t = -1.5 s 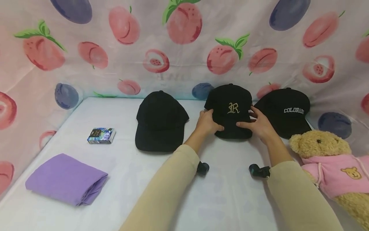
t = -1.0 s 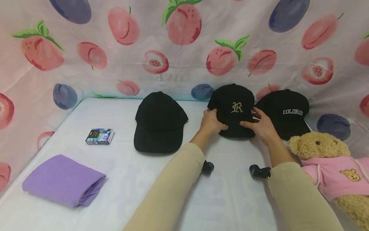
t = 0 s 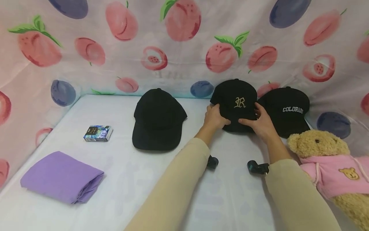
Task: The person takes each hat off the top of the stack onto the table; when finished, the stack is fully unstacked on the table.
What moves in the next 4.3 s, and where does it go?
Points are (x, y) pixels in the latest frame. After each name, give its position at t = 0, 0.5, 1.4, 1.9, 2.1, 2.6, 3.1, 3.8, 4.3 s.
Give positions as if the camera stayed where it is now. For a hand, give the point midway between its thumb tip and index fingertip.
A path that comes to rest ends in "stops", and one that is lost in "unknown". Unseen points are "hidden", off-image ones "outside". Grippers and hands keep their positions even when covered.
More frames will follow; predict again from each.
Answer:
black cap with gold R: (236, 105) (237, 105) (241, 104) stops
left hand: (225, 112) (226, 112) (231, 112) (233, 113) (233, 114) (233, 114) (229, 113) (222, 115) (216, 113)
right hand: (248, 110) (249, 109) (254, 109) (257, 109) unknown

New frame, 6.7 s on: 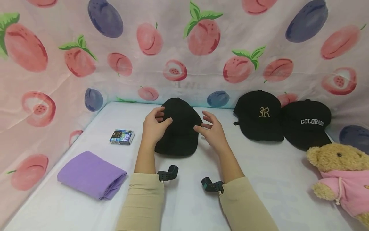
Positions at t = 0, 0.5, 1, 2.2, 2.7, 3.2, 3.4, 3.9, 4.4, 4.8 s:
plain black cap: (177, 126) (176, 127) (176, 126) (178, 118) (182, 114) (189, 108) (193, 106) (203, 104) (210, 104) (218, 107)
left hand: (169, 113) (160, 127) (162, 130) (164, 121) (167, 117) (174, 112) (178, 110) (188, 109) (195, 110) (203, 112)
right hand: (199, 119) (197, 125) (194, 131) (196, 122) (200, 118) (208, 114) (212, 112) (222, 111) (229, 112) (236, 112)

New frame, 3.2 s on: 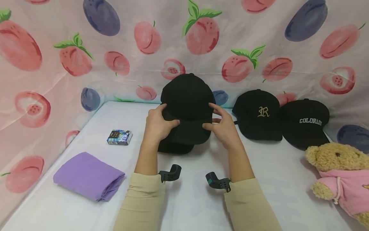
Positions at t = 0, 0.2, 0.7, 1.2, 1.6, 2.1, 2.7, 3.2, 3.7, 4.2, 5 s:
plain black cap: (188, 108) (192, 106) (202, 104) (209, 104) (217, 107) (220, 111) (217, 115) (214, 114) (212, 112) (213, 112) (214, 109)
left hand: (173, 112) (177, 110) (186, 109) (194, 110) (202, 112) (206, 117) (205, 122) (204, 121) (204, 120) (204, 118) (205, 115)
right hand: (207, 114) (211, 112) (221, 111) (228, 111) (235, 112) (236, 113) (233, 119) (228, 120) stops

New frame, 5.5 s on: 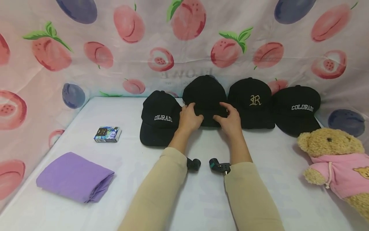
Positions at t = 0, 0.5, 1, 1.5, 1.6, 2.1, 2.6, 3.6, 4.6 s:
left hand: (199, 108) (198, 110) (192, 108) (180, 105) (178, 105) (158, 104) (148, 113) (151, 125) (145, 127)
right hand: (218, 109) (216, 105) (209, 103) (204, 102) (202, 102) (190, 108) (184, 114) (177, 120) (179, 120)

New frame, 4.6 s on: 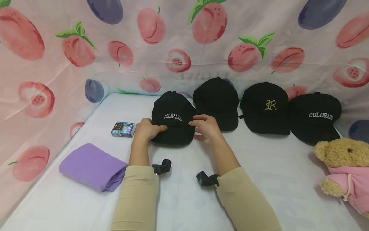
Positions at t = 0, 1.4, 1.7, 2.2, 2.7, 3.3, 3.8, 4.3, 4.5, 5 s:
black Colorado cap: (173, 118) (172, 115) (171, 112) (173, 106) (173, 99) (170, 97) (172, 99) stops
left hand: (159, 125) (160, 118) (159, 113) (159, 108) (159, 104) (156, 103) (159, 105) (162, 104) (163, 105) (164, 107)
right hand: (192, 120) (189, 124) (188, 121) (189, 115) (190, 107) (186, 105) (186, 106) (186, 107) stops

